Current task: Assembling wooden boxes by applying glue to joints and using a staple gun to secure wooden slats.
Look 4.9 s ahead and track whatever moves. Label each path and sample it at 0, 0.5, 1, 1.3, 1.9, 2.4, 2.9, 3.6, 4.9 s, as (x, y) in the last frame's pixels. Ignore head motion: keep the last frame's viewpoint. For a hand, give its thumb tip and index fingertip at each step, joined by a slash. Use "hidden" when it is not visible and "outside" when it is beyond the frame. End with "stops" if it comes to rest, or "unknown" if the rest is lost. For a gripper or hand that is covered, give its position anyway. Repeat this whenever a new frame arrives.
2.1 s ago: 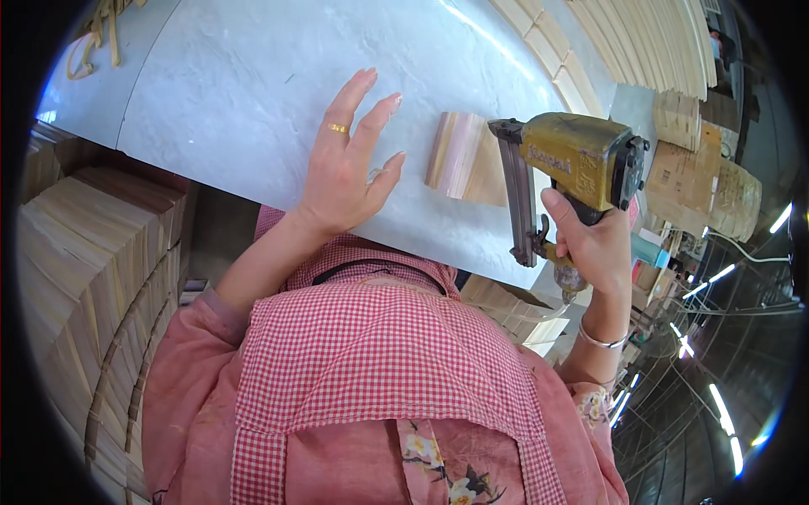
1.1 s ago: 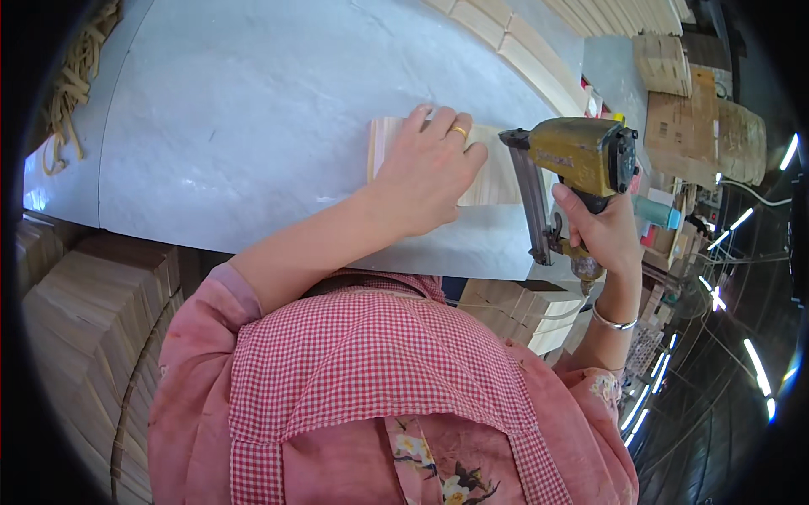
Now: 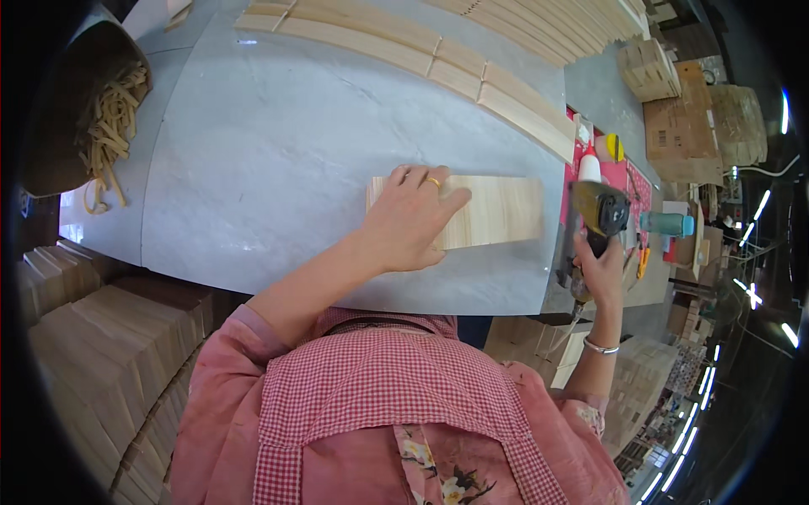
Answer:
yellow pneumatic staple gun: (594, 225) (575, 250) hidden hidden hidden hidden hidden hidden (563, 321)
assembled wooden box: (458, 211) (284, 173) (284, 429) (311, 489) (313, 485) hidden hidden hidden hidden
grooved wooden strip that folds into a frame: (436, 67) (436, 67) hidden hidden hidden hidden (427, 55) (409, 65) (386, 104)
left hand: (443, 241)/(448, 201) (258, 242)/(267, 217) (302, 471)/(303, 458) (325, 493)/(321, 486) (317, 488)/(312, 482) (295, 431)/(297, 422) (236, 364)/(245, 368) (307, 99)/(307, 86) (233, 171)/(244, 151)
right hand: (577, 243)/(586, 232) (579, 246)/(587, 241) (497, 146)/(502, 144) (458, 143)/(466, 140) (436, 147)/(444, 133) (436, 193)/(437, 167) (524, 134)/(533, 117) (515, 147)/(520, 127) (502, 211)/(484, 193)

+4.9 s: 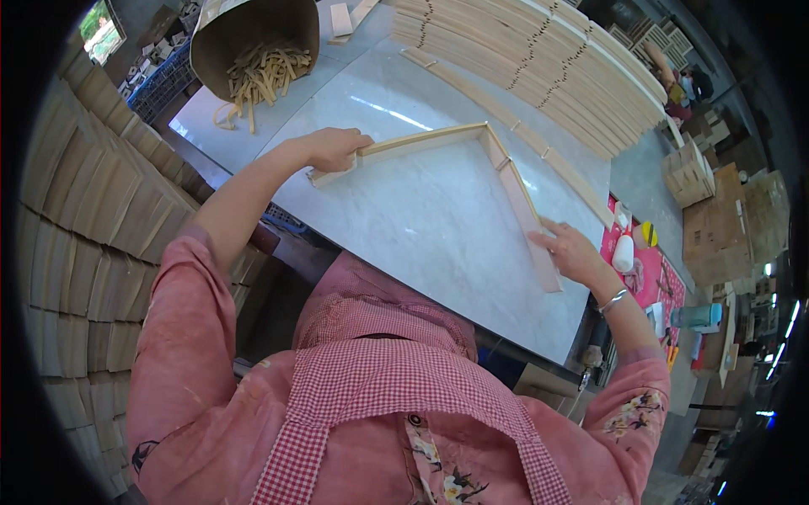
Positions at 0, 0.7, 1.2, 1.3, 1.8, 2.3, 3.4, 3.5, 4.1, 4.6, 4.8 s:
grooved wooden strip that folds into a frame: (474, 136) (430, 179) (429, 178) (428, 178) (429, 181) (421, 183) (429, 178) stops
left hand: (349, 153)/(361, 147) (374, 153)/(377, 149) (366, 201)/(369, 149) (364, 208)/(365, 145) (368, 204)/(373, 151) (347, 208)/(353, 146) (367, 211)/(367, 148) (368, 211)/(368, 148) (369, 214)/(381, 152) (362, 207)/(384, 154) (365, 214)/(383, 163)
right hand: (543, 251)/(531, 233) (408, 206)/(425, 202) (412, 207)/(426, 199) (410, 208)/(418, 193) (378, 227)/(363, 195) (627, 269)/(631, 262) (383, 208)/(367, 195) (382, 208)/(366, 195) (380, 207)/(368, 200) (367, 200)/(376, 191) (364, 196)/(371, 183)

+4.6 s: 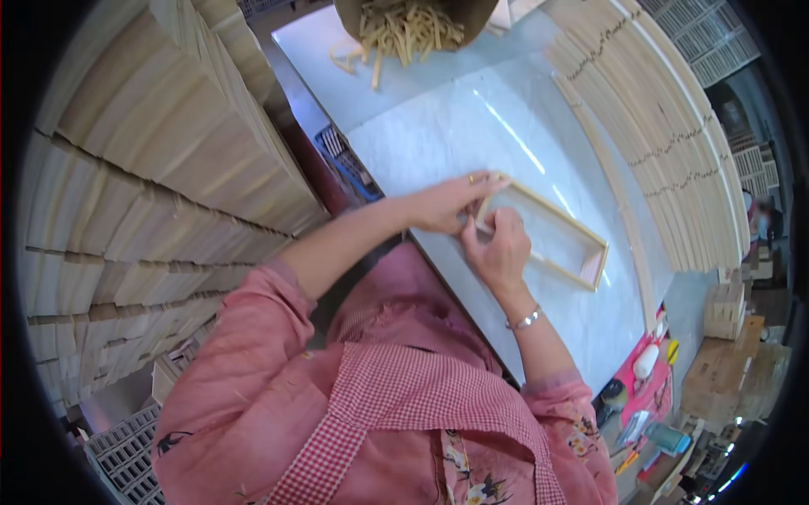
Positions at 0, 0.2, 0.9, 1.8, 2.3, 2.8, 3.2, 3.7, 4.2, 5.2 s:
grooved wooden strip that folds into a frame: (544, 232) (544, 226) (500, 229) (521, 235) (539, 247) (536, 253) (547, 252) stops
tan rubber band: (377, 72) (377, 72) (393, 73) (448, 94) (558, 171) (496, 180) (512, 202) (530, 294) (534, 281) (469, 233)
left hand: (459, 222)/(508, 184) (460, 231)/(503, 192) (469, 250)/(500, 219) (465, 250)/(510, 205) (462, 246)/(489, 171) (464, 244)/(486, 163) (466, 240)/(495, 179) (455, 240)/(483, 179) (454, 236)/(488, 179) (461, 226)/(460, 230)
right hand: (472, 223)/(487, 222) (474, 222)/(489, 213) (412, 106)/(416, 108) (478, 119)/(481, 118) (582, 179)/(586, 181) (503, 180)/(507, 181) (490, 246)/(498, 243) (589, 332)/(593, 322) (603, 296)/(614, 283) (518, 276)/(525, 272)

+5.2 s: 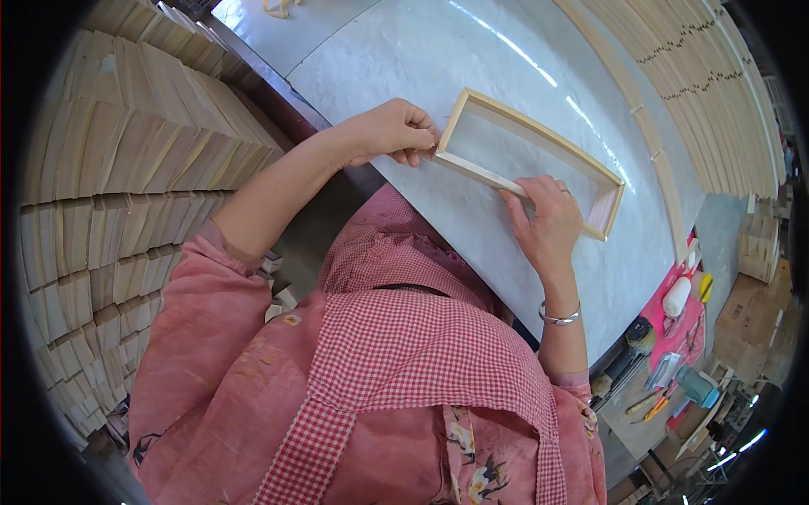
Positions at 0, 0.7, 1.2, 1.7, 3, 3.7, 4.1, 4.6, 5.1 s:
grooved wooden strip that folds into a frame: (531, 162) (530, 165) (527, 166) (508, 162) (547, 167) stops
white glue bottle with red nozzle: (678, 295) (678, 295) (678, 295) (678, 295) (560, 198) (552, 163) (569, 150) (619, 218) (644, 268)
left hand: (429, 144)/(430, 149) (427, 149)/(434, 156) (430, 148)/(435, 122) (411, 147)/(415, 124) (517, 251)/(535, 218) (516, 251)/(530, 222) (515, 251)/(528, 221) (510, 248)/(523, 222) (507, 245)/(521, 220)
right hand: (511, 194)/(518, 189) (510, 196)/(516, 191) (504, 192)/(511, 189) (602, 210)/(629, 194) (558, 213)/(592, 191) (541, 175)/(584, 152) (558, 158)/(601, 142) (611, 223)/(648, 220) (637, 269)/(668, 273)

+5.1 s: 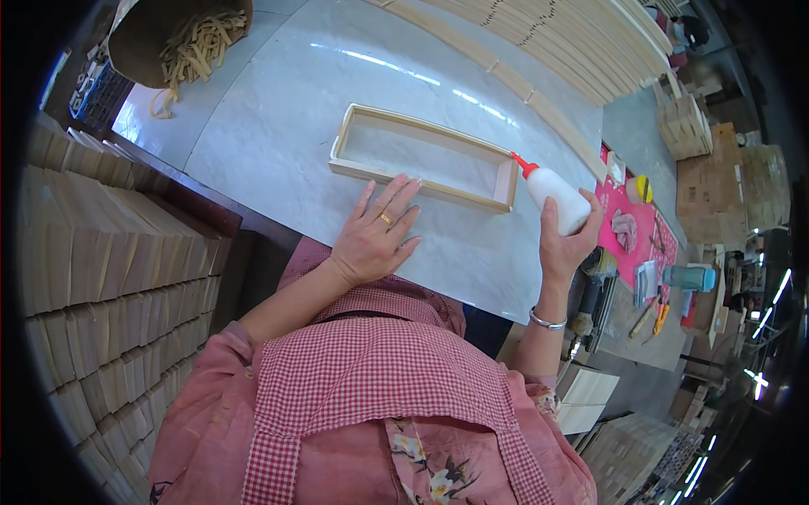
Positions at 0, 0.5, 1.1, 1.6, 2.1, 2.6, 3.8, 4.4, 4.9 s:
grooved wooden strip that folds into a frame: (426, 158) (426, 158) (426, 158) (426, 158) (426, 158) (426, 158) (457, 132) (460, 149) (427, 175)
white glue bottle with red nozzle: (555, 198) (560, 237) (427, 198) (441, 199) (525, 235) (564, 251) (617, 205) stops
left hand: (414, 239)/(415, 211) (415, 237)/(413, 211) (420, 240)/(419, 211) (421, 240)/(417, 214) (415, 238)/(414, 214) (413, 237)/(413, 215) (346, 70)/(354, 149) (313, 144)/(319, 106) (321, 178)/(333, 117)
right hand: (548, 202)/(581, 190) (554, 241)/(587, 228) (433, 207)/(468, 175) (443, 206)/(476, 176) (527, 238)/(557, 222) (565, 255)/(590, 245) (595, 141)/(556, 137) (562, 203)/(558, 181) (576, 402)/(569, 424)

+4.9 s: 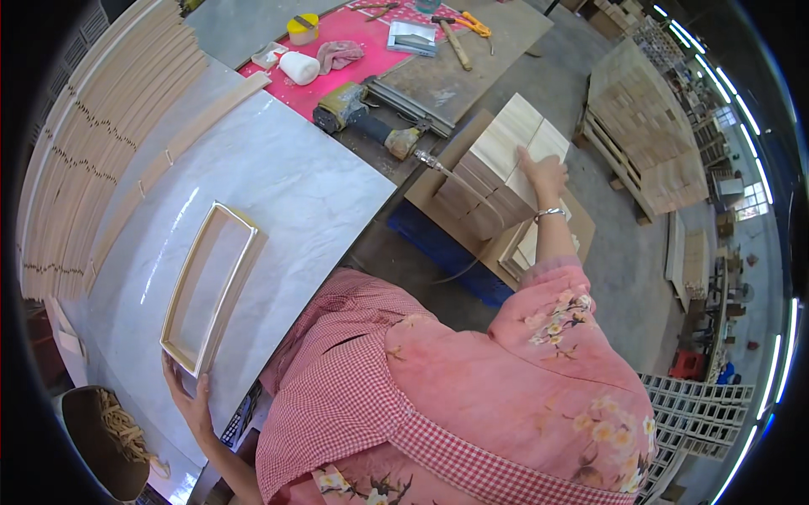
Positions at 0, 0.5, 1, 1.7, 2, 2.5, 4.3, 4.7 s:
grooved wooden strip that folds into a frame: (211, 288) (214, 289) (220, 296) (230, 305) (234, 309) (235, 315) (225, 308) (225, 308)
thin rectangular wooden panel: (537, 162) (464, 76) (192, 318) (193, 301) (198, 303) (201, 303) (203, 291) (200, 289)
left hand: (206, 378)/(167, 351) (172, 388)/(149, 372) (176, 387)/(172, 364) (211, 370)/(200, 366) (208, 371)/(202, 371) (209, 375)/(201, 374) (252, 276)/(224, 263) (255, 270)/(228, 258)
right hand: (524, 153)/(550, 167) (457, 124)/(481, 103) (253, 294)/(191, 279) (242, 250)/(191, 243) (250, 251)/(199, 245) (255, 248)/(201, 247) (230, 215)/(232, 211) (230, 221)/(233, 218)

